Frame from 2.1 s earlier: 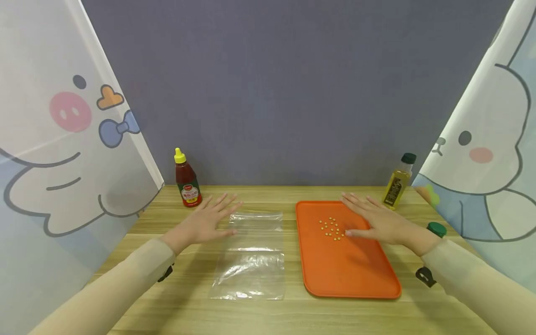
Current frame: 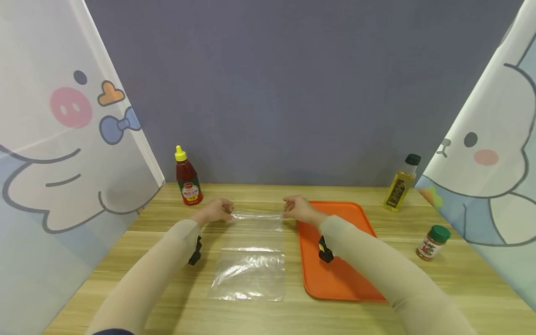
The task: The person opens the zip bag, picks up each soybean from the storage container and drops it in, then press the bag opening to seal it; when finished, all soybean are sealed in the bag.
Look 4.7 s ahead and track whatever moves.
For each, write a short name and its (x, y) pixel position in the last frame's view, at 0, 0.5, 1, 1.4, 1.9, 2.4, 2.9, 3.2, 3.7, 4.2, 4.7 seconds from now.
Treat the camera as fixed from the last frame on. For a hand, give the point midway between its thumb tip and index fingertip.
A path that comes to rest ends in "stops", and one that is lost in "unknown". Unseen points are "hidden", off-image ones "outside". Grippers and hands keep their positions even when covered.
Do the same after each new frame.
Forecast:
clear plastic zip bag: (253, 254) (254, 256) (254, 258) (254, 257) (258, 253) (261, 246) (261, 239) stops
left hand: (231, 214) (232, 217) (231, 221) (231, 220) (231, 214) (233, 207) (232, 203) (233, 205) (234, 203) (235, 204) (241, 203)
right hand: (282, 209) (279, 217) (277, 220) (277, 217) (280, 211) (285, 203) (287, 200) (289, 204) (283, 200) (270, 201) (267, 204)

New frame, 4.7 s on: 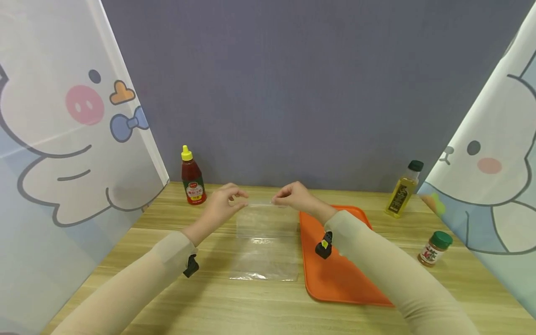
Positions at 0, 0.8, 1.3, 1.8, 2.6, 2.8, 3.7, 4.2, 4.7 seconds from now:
left hand: (245, 203) (267, 207) stops

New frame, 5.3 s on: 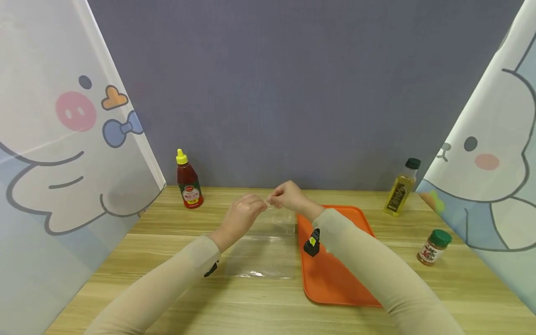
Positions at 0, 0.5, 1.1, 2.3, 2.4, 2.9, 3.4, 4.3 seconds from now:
left hand: (265, 212) (266, 218) (270, 227) (277, 239) (277, 240) (272, 230) (269, 220) (269, 212)
right hand: (268, 203) (268, 203) (269, 201) (273, 195) (273, 195) (273, 192) (269, 192) (275, 196)

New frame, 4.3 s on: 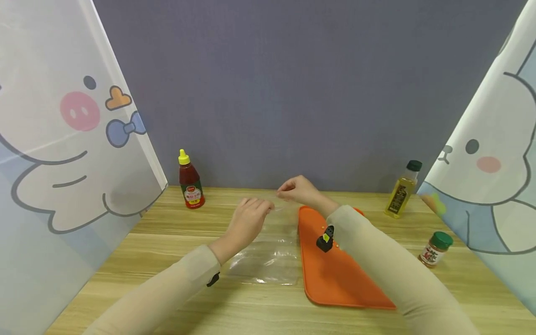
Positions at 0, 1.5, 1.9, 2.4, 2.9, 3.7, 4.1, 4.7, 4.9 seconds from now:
clear plastic zip bag: (268, 244) (267, 229) (268, 223) (267, 228) (267, 229) stops
left hand: (270, 212) (260, 197) (257, 198) (251, 210) (252, 216) stops
right hand: (277, 197) (290, 194) (289, 195) (290, 211) (288, 217) (289, 216) (284, 217) (288, 223) (287, 223)

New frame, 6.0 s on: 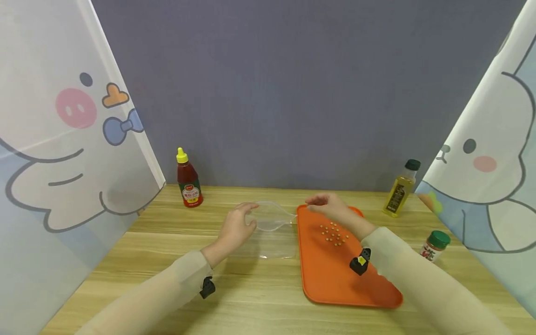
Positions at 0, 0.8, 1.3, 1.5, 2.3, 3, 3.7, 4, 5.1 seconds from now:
small yellow soybean: hidden (332, 222) (332, 222) (332, 222) (333, 219) (303, 201) (272, 207) (270, 208) hidden
right hand: (307, 208) (335, 222) (337, 229) (336, 230) (335, 220) (304, 205) (272, 213) (269, 213) (306, 207)

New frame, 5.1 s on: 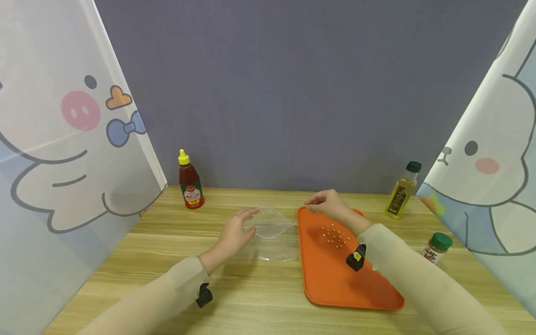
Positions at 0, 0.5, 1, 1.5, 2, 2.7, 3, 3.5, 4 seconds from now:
small yellow soybean: (332, 225) (332, 225) (332, 225) (333, 225) (332, 225) (323, 210) (312, 207) (289, 205) (272, 212)
right hand: (307, 209) (328, 214) (335, 221) (334, 230) (334, 229) (324, 213) (313, 210) (288, 208) (271, 216)

